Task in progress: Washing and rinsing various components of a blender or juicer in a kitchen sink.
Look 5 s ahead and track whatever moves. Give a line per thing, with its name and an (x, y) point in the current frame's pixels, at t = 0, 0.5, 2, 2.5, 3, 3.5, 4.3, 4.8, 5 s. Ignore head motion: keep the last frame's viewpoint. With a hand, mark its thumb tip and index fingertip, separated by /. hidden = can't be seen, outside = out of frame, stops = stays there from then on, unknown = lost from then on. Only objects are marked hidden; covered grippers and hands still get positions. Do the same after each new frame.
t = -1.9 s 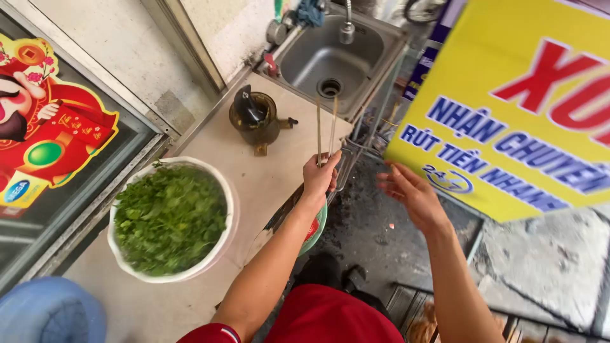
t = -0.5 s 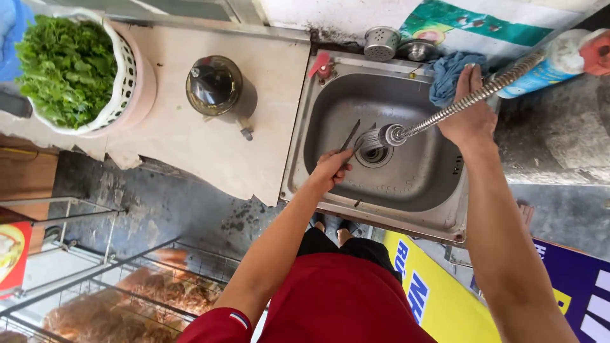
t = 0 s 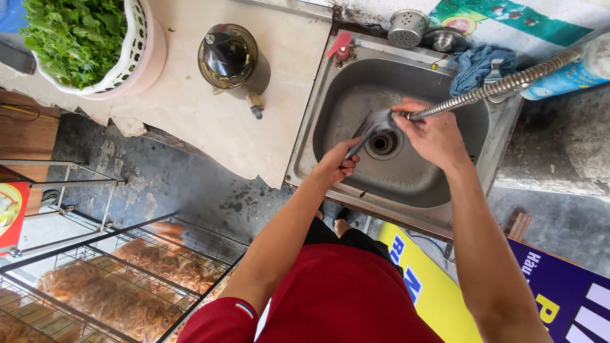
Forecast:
metal tongs: (362, 135) (373, 136) (193, 51) stops
black juicer auger: (224, 52) (224, 52) (223, 65) (222, 39) (372, 150) (389, 152) (378, 129) (373, 133) (373, 131)
chrome faucet sprayer with flexible hose: (393, 118) (393, 123) (408, 131) (408, 131) (408, 131) (408, 131) (408, 131) (393, 124) (394, 120)
left hand: (358, 139)/(355, 148) (367, 139)/(375, 142) (233, 88)/(176, 32) (250, 93)/(206, 31) (366, 134)/(356, 138) (395, 123)/(404, 138) (363, 116)/(384, 127) (377, 119)/(383, 126) (374, 117)/(383, 123)
right hand: (397, 119)/(396, 108) (391, 127)/(389, 117) (205, 66)/(224, 50) (200, 21)/(224, 10) (349, 140)/(371, 132) (388, 165)/(398, 146) (367, 131)/(389, 115) (395, 136)/(401, 120) (395, 128)/(402, 113)

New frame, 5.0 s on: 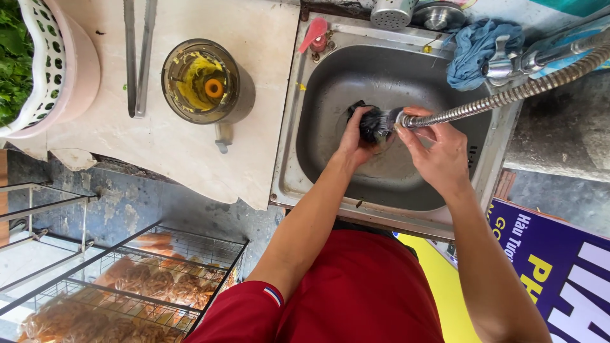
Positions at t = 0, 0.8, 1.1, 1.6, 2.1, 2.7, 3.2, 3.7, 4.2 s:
black juicer auger: (369, 123) (371, 116) (370, 117) (373, 105) (366, 107) (368, 108) (364, 109) (367, 102) (371, 106)
chrome faucet sprayer with flexible hose: (397, 119) (395, 111) (393, 114) (383, 124) (405, 132) (387, 110) (389, 105) (387, 119) (390, 124)
left hand: (369, 107)/(380, 112) (358, 103)/(382, 104) (357, 102)/(383, 105) (381, 98)/(394, 108) (386, 112)/(379, 105) (351, 97)/(376, 98) (353, 97)/(372, 100) (385, 120)/(381, 107) (372, 100)/(382, 98)
right hand: (399, 130)/(406, 111) (396, 122)/(403, 107) (393, 124)/(402, 108) (386, 137)/(395, 122) (405, 138)/(414, 124) (386, 119)/(397, 105) (388, 116)/(398, 103) (385, 126)/(390, 105) (386, 132)/(392, 111)

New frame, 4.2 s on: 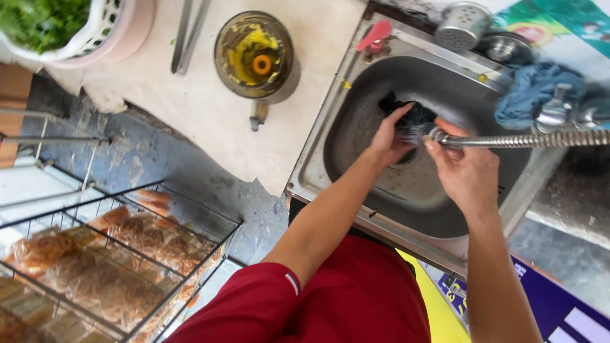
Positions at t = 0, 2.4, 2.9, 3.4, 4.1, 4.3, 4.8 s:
black juicer auger: (408, 116) (250, 106) hidden hidden hidden hidden hidden
round juicer strainer basket: (253, 54) hidden outside outside outside (455, 118) (455, 123)
chrome faucet sprayer with flexible hose: (434, 136) hidden (521, 108) (521, 108) (521, 108) (521, 108) (506, 95)
left hand: (411, 110)/(421, 111) (262, 101)/(262, 99) (206, 93)/(176, 59) (333, 47)/outside (376, 63)/outside (437, 72)/(442, 98) (448, 96)/(467, 109)

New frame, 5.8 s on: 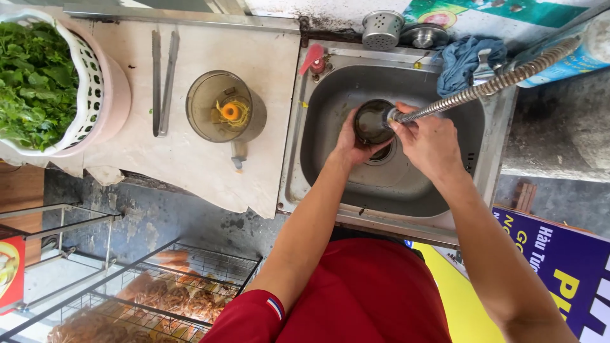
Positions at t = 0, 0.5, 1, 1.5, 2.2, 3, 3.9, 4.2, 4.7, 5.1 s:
round juicer strainer basket: (375, 122) (365, 117) (357, 115) (359, 116) (368, 127) (351, 128) (358, 122) (357, 122) (363, 124) (363, 127)
left hand: (359, 107)/(380, 111) (379, 134)/(359, 101) (369, 132)/(348, 99) (367, 133)/(347, 100) (377, 145)/(356, 109) (336, 112)/(352, 119) (341, 107)/(365, 130) (334, 114)/(370, 133) (353, 106)/(357, 108) (352, 107)/(348, 111)
right hand: (392, 125)/(396, 105) (386, 131)/(390, 112) (375, 148)/(389, 125) (366, 144)/(366, 126) (380, 118)/(373, 120) (369, 111)/(363, 109) (375, 121)/(372, 121) (372, 111)/(371, 113) (375, 118)/(374, 124) (372, 120)/(372, 120)

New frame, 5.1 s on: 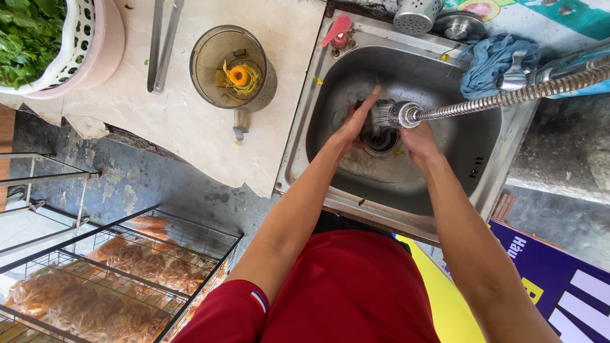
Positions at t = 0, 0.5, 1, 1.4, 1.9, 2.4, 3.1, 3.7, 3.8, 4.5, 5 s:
round juicer strainer basket: (379, 118) (379, 117) (364, 118) (363, 119) (371, 129) (387, 113) (370, 118) (371, 114) (374, 111) (369, 110) (372, 138)
blue cloth: (495, 65) (495, 65) (495, 65) (495, 65) (495, 65) (495, 65) (414, 123) (390, 133) (387, 134) (368, 142) (384, 120)
left hand: (373, 94)/(365, 98) (376, 93)/(366, 93) (354, 94)/(364, 103) (345, 90)/(364, 107) (363, 97)/(367, 109) (369, 97)/(388, 103) (354, 98)/(372, 103) (383, 115)/(378, 110) (380, 114)/(359, 106) (379, 110)/(385, 113) (382, 144)/(381, 128)
right hand: (391, 112)/(390, 112) (397, 108)/(393, 108) (391, 111)/(386, 112) (380, 121)/(378, 117) (387, 113)/(385, 110) (450, 103)/(459, 87) (418, 115)/(423, 105) (370, 135)/(364, 127) (371, 136)/(369, 128) (375, 135)/(370, 127) (388, 128)/(391, 110)

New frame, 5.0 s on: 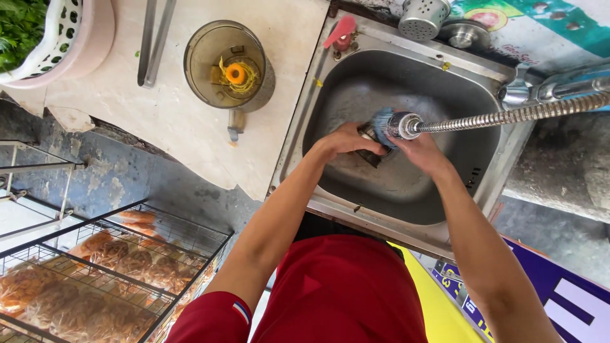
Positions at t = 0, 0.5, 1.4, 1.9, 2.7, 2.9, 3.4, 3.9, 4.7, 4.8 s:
round juicer strainer basket: (372, 145) (354, 152) (382, 141) (394, 147) (368, 116) (377, 116) (377, 115) (368, 110) (372, 121) (377, 127)
blue cloth: (384, 127) (379, 134) hidden hidden (409, 157) (384, 142) (378, 146) (370, 144) (416, 136) (392, 131)
left hand: (383, 152)/(381, 134) (371, 160)/(362, 145) (398, 154)/(380, 132) (384, 165)/(395, 131) (383, 131)/(370, 101) (383, 109)/(393, 117) (385, 113)/(371, 105) (381, 104)/(385, 106) (387, 145)/(365, 110) (386, 147)/(369, 117)
right hand: (389, 135)/(392, 117) (377, 137)/(374, 122) (393, 113)/(393, 101) (398, 114)/(409, 115) (416, 141)/(416, 135) (397, 137)/(398, 127) (376, 140)/(372, 131) (374, 134)/(366, 126) (411, 137)/(412, 130) (394, 129)/(397, 117)

